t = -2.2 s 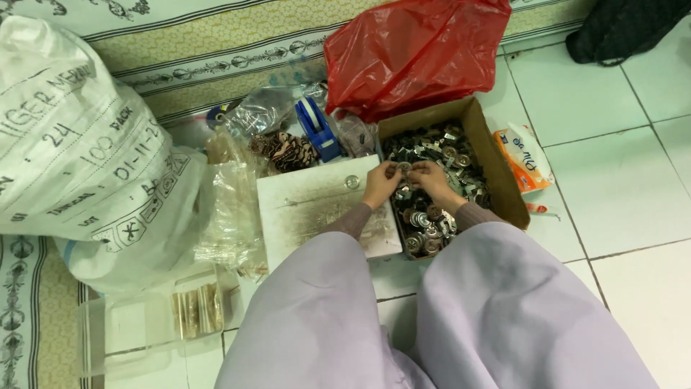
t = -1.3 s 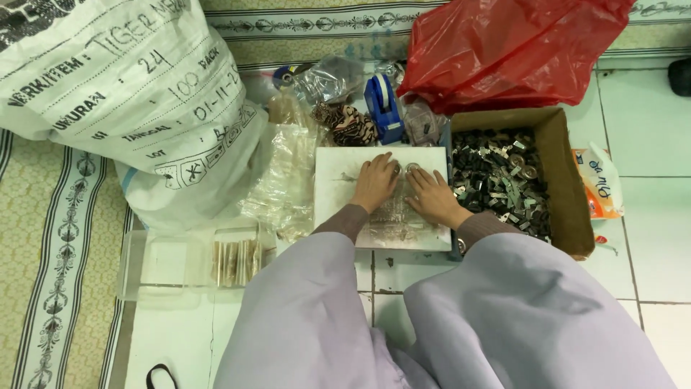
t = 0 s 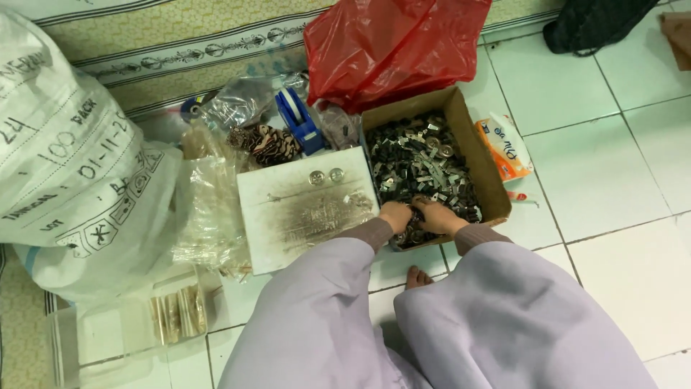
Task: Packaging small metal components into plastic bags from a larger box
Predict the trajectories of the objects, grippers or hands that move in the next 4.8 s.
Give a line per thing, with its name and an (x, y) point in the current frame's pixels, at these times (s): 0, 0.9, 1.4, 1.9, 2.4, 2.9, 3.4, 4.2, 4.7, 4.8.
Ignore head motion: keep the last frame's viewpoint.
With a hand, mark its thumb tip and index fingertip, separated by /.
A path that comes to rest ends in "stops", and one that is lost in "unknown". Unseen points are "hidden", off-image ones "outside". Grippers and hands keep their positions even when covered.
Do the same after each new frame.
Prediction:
round silver metal disc: hidden hidden hidden (415, 174) (392, 165) (331, 166) (304, 181) stops
left hand: (402, 223)/(400, 223) (401, 216)/(404, 212) (410, 188)/(410, 188) (408, 176)/(406, 175) (389, 164)/(386, 160) (334, 163)/(330, 163) (311, 178)/(308, 173) (329, 191)/(329, 178) (342, 178)/(340, 164) (359, 175)/(358, 160)
right hand: (420, 222)/(413, 204) (413, 226)/(413, 216) (411, 195)/(411, 189) (417, 172)/(422, 170) (398, 160)/(397, 161) (341, 164)/(343, 159) (333, 200)/(328, 181) (335, 198)/(338, 174) (350, 184)/(349, 161) (373, 168)/(371, 150)

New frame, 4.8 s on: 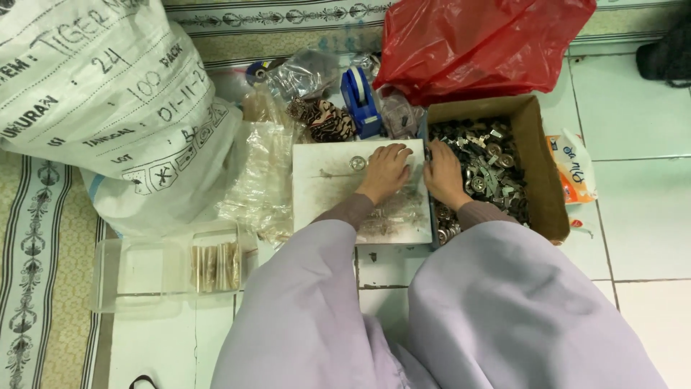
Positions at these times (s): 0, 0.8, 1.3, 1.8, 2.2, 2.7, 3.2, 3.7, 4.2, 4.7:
round silver metal disc: hidden hidden (464, 183) (466, 172) (436, 152) (393, 169) stops
left hand: (408, 166)/(411, 150) (435, 212)/(430, 214) (456, 177)/(447, 173) (465, 177)/(457, 175) (432, 150)/(430, 146) (383, 182)/(383, 160) (388, 192)/(387, 162) (389, 186)/(385, 159) (452, 188)/(453, 175) (444, 202)/(441, 198)
right hand: (426, 162)/(427, 143) (448, 219)/(443, 210) (472, 182)/(469, 185) (470, 167)/(471, 167) (436, 157)/(438, 154) (396, 171)/(394, 170) (397, 182)/(392, 167) (395, 181)/(394, 164) (469, 163)/(470, 165) (454, 200)/(458, 184)

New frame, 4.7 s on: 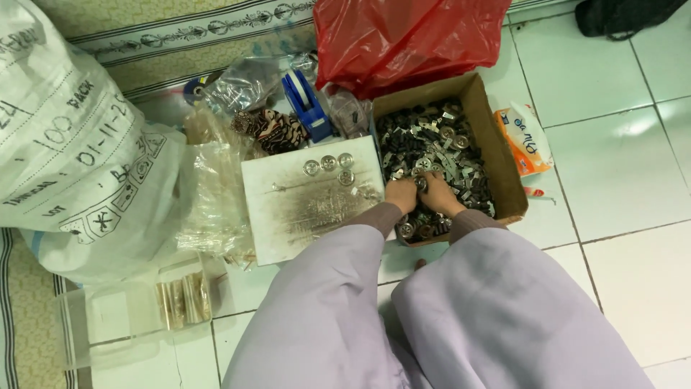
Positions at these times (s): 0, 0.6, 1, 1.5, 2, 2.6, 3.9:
round silver metal disc: hidden hidden (419, 160) (346, 165) (329, 177) stops
left hand: (412, 194)/(409, 190) (411, 189)/(410, 191) (417, 163)/(413, 161) (348, 167)/(342, 162) (331, 179)/(327, 167) (336, 180)/(334, 173) (423, 177)/(418, 165)
right hand: (419, 191)/(422, 174) (419, 192)/(420, 182) (422, 160)/(420, 156) (361, 172)/(355, 161) (349, 187)/(347, 178) (354, 178)/(349, 160) (423, 175)/(428, 169)

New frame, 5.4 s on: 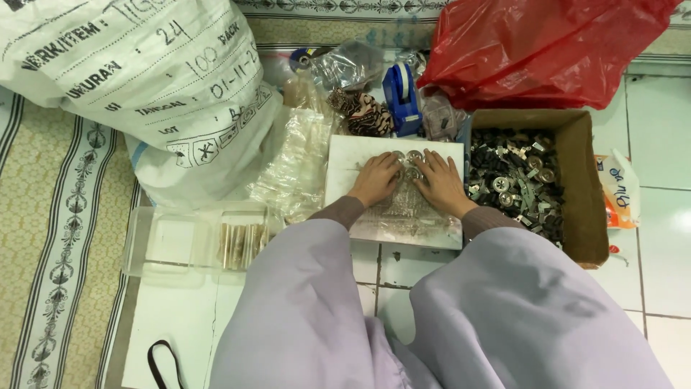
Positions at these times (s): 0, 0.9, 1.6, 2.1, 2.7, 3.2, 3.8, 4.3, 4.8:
round silver metal disc: hidden hidden hidden (503, 176) (432, 186) (429, 186) (429, 188) (432, 187) (436, 186)
left hand: (397, 178)/(401, 167) (486, 195)/(488, 181) (480, 199)/(479, 192) (501, 172)/(499, 168) (420, 190)/(421, 170) (414, 209)/(423, 175) (414, 206)/(419, 171) (472, 177)/(484, 149) (467, 224)/(481, 207)
right hand: (414, 180)/(414, 159) (506, 175)/(516, 165) (492, 204)/(493, 187) (500, 177)/(499, 176) (432, 181)/(434, 178) (431, 184)/(434, 173) (430, 193)/(422, 173) (494, 165)/(497, 164) (507, 223)/(505, 204)

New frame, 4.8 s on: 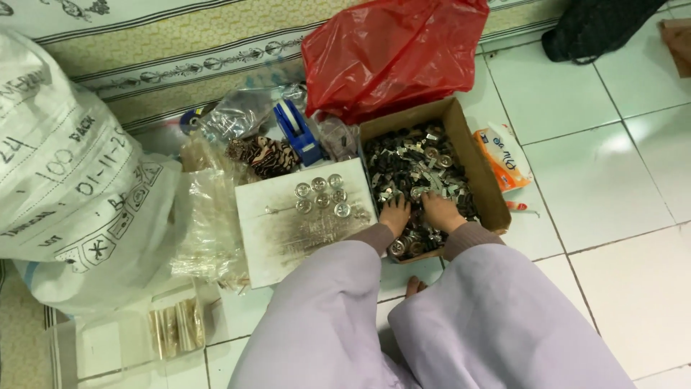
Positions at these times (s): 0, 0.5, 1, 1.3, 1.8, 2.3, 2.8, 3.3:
round silver metal disc: hidden hidden hidden hidden hidden (403, 173) (364, 166) (323, 183)
left hand: (401, 223)/(408, 203) (400, 216)/(401, 210) (402, 230)/(410, 205) (406, 213)/(406, 193) (401, 199)/(397, 185) (399, 175)/(402, 171) (359, 164)/(358, 162) (317, 180)/(322, 178)
right hand: (430, 212)/(423, 195) (423, 218)/(420, 197) (412, 212)/(414, 195) (412, 198)/(415, 183) (406, 191)/(403, 185) (406, 170)/(409, 164) (368, 161)/(368, 161) (330, 176)/(329, 178)

